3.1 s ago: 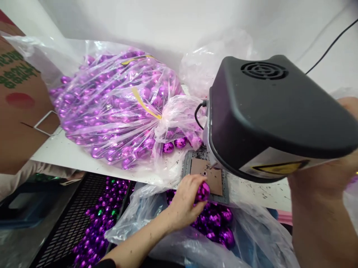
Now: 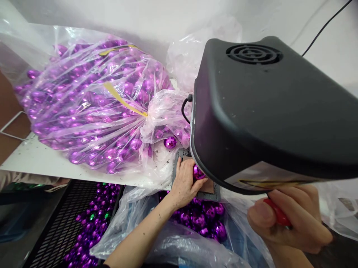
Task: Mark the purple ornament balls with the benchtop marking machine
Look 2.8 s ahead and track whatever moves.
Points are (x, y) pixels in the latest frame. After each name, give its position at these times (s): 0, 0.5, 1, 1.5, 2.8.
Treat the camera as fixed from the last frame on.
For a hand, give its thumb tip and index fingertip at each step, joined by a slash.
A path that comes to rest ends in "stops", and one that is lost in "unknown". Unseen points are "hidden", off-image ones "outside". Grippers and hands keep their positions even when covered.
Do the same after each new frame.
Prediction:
red-handled machine lever: (277, 212) (266, 209) (313, 172) (343, 112) (344, 116)
purple ornament ball: (170, 142) (170, 142) (170, 142) (170, 142) (190, 167)
left hand: (206, 179)/(203, 164) (205, 178)/(202, 164) (204, 177)/(203, 166) (200, 200)/(197, 176) (194, 171)/(192, 161)
right hand: (250, 201)/(258, 189) (239, 187)/(239, 187) (341, 157)/(299, 147) (317, 96)/(291, 116) (315, 99)/(291, 116)

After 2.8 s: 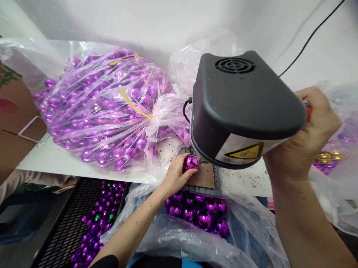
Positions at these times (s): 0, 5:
left hand: (195, 167)/(193, 158) (188, 124)/(186, 123)

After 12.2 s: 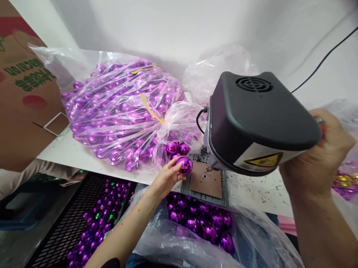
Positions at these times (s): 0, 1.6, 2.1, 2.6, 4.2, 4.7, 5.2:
red-handled machine lever: (322, 128) (330, 144) (300, 183) (280, 210) hidden (325, 124) (324, 128)
purple ornament ball: (185, 165) (209, 175) (210, 176) (209, 175) hidden hidden hidden
purple ornament ball: hidden (175, 164) (175, 164) (175, 164) (174, 166) (183, 164) (198, 169)
left hand: (183, 163)/(185, 158) (214, 180)/(212, 169) (214, 181)/(213, 169) (214, 181)/(212, 169) (178, 167)/(175, 154) (180, 159)/(184, 154) (199, 167)/(197, 166)
right hand: (286, 117)/(280, 125) (299, 132)/(289, 137) unknown

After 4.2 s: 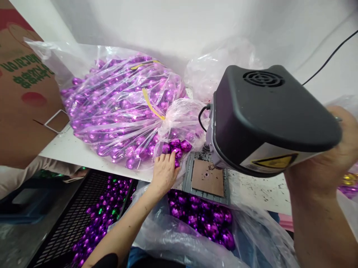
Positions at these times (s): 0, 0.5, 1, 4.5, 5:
purple ornament ball: (175, 164) (185, 162) (199, 167) (210, 171) hidden
left hand: (179, 165)/(176, 151) (181, 157)/(186, 151) (201, 165)/(199, 164) (215, 178)/(212, 167) (189, 170)/(194, 157)

